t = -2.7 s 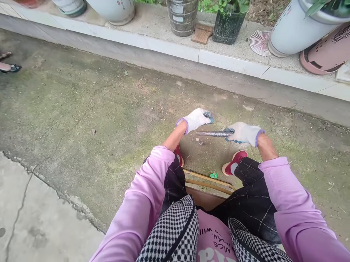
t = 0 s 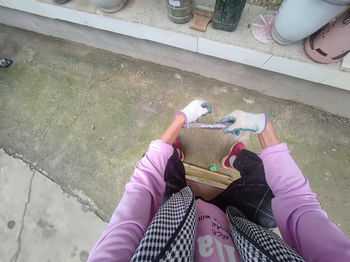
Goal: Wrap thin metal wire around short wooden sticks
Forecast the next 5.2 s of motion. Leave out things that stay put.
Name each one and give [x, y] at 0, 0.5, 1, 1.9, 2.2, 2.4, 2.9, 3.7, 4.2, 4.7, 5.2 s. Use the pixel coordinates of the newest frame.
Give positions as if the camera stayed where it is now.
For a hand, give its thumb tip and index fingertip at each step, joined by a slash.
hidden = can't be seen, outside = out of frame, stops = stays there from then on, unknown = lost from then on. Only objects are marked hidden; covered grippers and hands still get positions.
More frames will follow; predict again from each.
thick wooden stick wound with silver wire: [213, 126] [222, 107] [219, 107] [220, 116] [223, 96] [225, 95] [218, 121] [211, 129] [221, 103] [214, 118] [216, 123]
left hand: [206, 112]/[209, 114] [217, 118]/[221, 118] unknown
right hand: [221, 134]/[224, 131] [227, 114]/[229, 114] [222, 122]/[225, 117] [228, 121]/[228, 120] [218, 108]/[225, 106] [223, 113]/[228, 109] [228, 127]/[228, 127] [220, 137]/[222, 133] [225, 115]/[230, 114] [220, 130]/[223, 125] [222, 130]/[228, 127]

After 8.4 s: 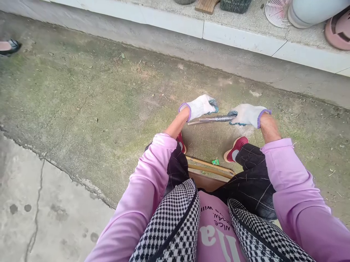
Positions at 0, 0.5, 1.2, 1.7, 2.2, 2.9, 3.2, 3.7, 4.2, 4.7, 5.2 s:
thick wooden stick wound with silver wire: [219, 119] [220, 102] [227, 109] [227, 93] [220, 121] [216, 119] [226, 113] [225, 99] [229, 106] [220, 113] [229, 107]
short wooden stick with a little wire: [197, 122] [196, 122] [194, 123] [199, 121] [202, 122] [201, 126] [202, 126] [202, 123] [207, 125] [208, 122] [211, 121]
right hand: [232, 125]/[234, 122] [223, 117]/[229, 112] [234, 114]/[234, 114] [224, 106]/[232, 105] [232, 126]/[234, 124] [225, 129]/[227, 125] [233, 119]/[235, 118] [225, 117]/[230, 113] [234, 113]/[238, 112] [226, 125]/[227, 121] [233, 114]/[236, 114]

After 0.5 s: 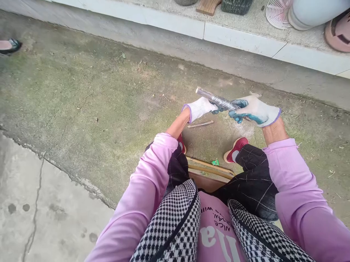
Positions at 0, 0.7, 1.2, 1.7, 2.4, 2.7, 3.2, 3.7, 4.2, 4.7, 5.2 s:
thick wooden stick wound with silver wire: [221, 103] [228, 109] [228, 94] [221, 121] [217, 120] [227, 113] [226, 100] [230, 107] [220, 114] [229, 108] [229, 96]
short wooden stick with a little wire: [197, 123] [195, 123] [200, 122] [202, 123] [202, 127] [203, 127] [203, 124] [208, 126] [209, 122] [212, 122] [212, 121]
right hand: [224, 117]/[230, 113] [235, 115]/[235, 115] [225, 107]/[232, 106] [233, 126]/[234, 125] [226, 129]/[228, 125] [234, 119]/[235, 118] [226, 118]/[231, 114] [235, 114]/[238, 113] [227, 126]/[228, 122] [234, 115]/[236, 114] [229, 109]/[236, 107]

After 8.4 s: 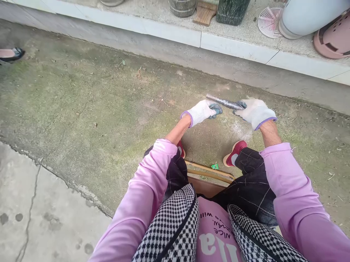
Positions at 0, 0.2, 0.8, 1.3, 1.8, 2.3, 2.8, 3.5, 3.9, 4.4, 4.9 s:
thick wooden stick wound with silver wire: [227, 103] [223, 100] [224, 102] [216, 94] [212, 87] [198, 90] [206, 109] [199, 103] [192, 115] [191, 142] [208, 173]
left hand: [216, 114]/[219, 115] [218, 112]/[219, 113] [218, 116]/[219, 114] [226, 96]/[223, 94] [215, 77]/[218, 86] [205, 74]/[209, 88] [218, 109]/[209, 112] [208, 110]/[205, 109] [206, 118]/[202, 114] [199, 149]/[195, 144] [209, 187]/[207, 175]
right hand: [232, 113]/[237, 113] [224, 114]/[233, 113] [229, 114]/[233, 113] [218, 101]/[222, 110] [196, 111]/[197, 103] [213, 110]/[219, 113] [221, 110]/[222, 113] [214, 114]/[217, 116] [216, 128]/[218, 130] [213, 152]/[211, 153] [212, 152]/[210, 152]

